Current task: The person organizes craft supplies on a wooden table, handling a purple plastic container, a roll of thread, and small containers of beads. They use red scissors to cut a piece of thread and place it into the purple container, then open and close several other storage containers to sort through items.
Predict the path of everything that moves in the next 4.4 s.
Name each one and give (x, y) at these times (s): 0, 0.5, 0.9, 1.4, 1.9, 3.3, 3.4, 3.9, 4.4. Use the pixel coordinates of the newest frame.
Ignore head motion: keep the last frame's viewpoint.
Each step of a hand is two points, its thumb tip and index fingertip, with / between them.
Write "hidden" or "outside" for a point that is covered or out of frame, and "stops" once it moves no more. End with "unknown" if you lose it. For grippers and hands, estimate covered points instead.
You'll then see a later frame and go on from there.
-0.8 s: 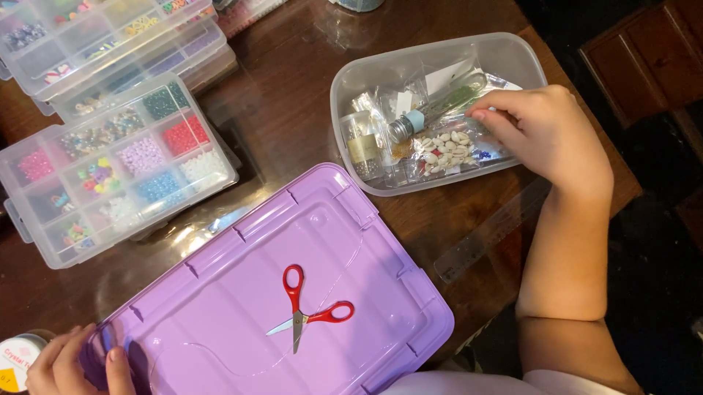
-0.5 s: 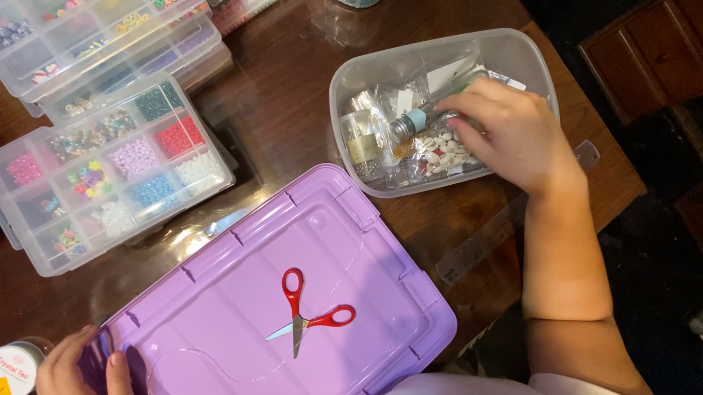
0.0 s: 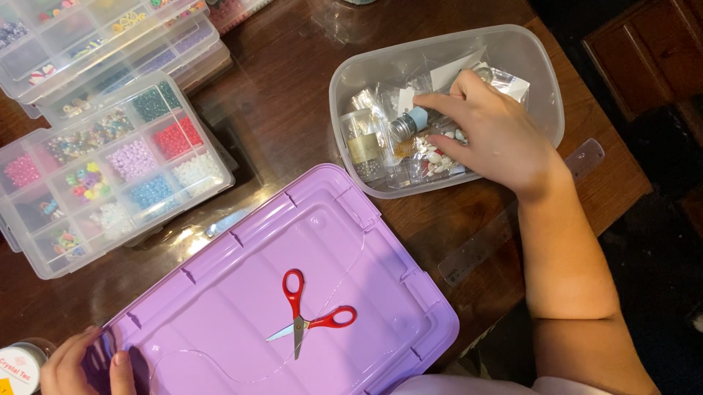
bag of white shells: (442, 155) (442, 155) (442, 155) (454, 137) (503, 76) (520, 53) (520, 52) (478, 84) (459, 80)
bag of bright red beads: hidden hidden hidden (437, 149) (464, 104) (476, 101) (476, 101) (454, 147) (437, 127)
right hand: (434, 137)/(419, 101) (520, 93)/(511, 77) (486, 143)/(502, 124) (453, 153)/(472, 122) (499, 78)/(525, 68) (517, 55)/(541, 57) (516, 55)/(542, 58) (477, 101)/(501, 78) (489, 143)/(450, 140)

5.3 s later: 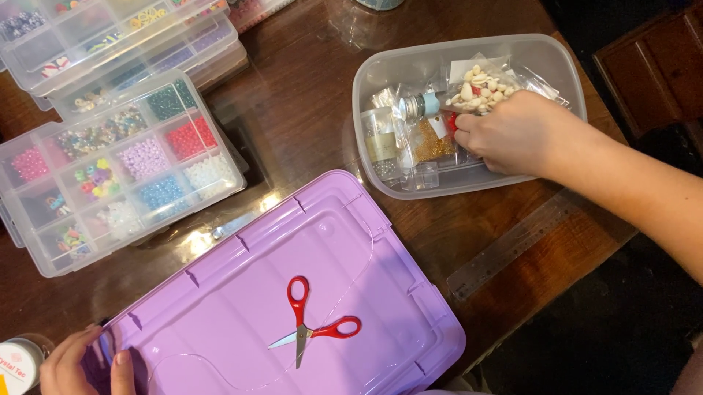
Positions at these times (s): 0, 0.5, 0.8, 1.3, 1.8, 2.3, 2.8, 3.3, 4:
bag of dark red beads: hidden (485, 157) (478, 157) (481, 150) (484, 136) (522, 99) (495, 133) (267, 267) (246, 289)
bag of bright red beads: (450, 123) (454, 151) stops
left hand: (120, 348)/(93, 331) (122, 346)/(95, 330) (122, 346)/(96, 328) (122, 348)/(98, 328) (127, 350)/(103, 326) (128, 342)/(99, 320) (138, 343)/(107, 319) (176, 334)/(148, 308) (212, 288)/(223, 269)
right hand: (486, 145)/(482, 137) (497, 141)/(489, 139) (503, 144)/(484, 145) (498, 175)/(476, 128) (488, 148)/(491, 133) (535, 102)/(522, 83) (495, 135)/(489, 112) (282, 287)/(265, 223) (259, 284)/(249, 260)

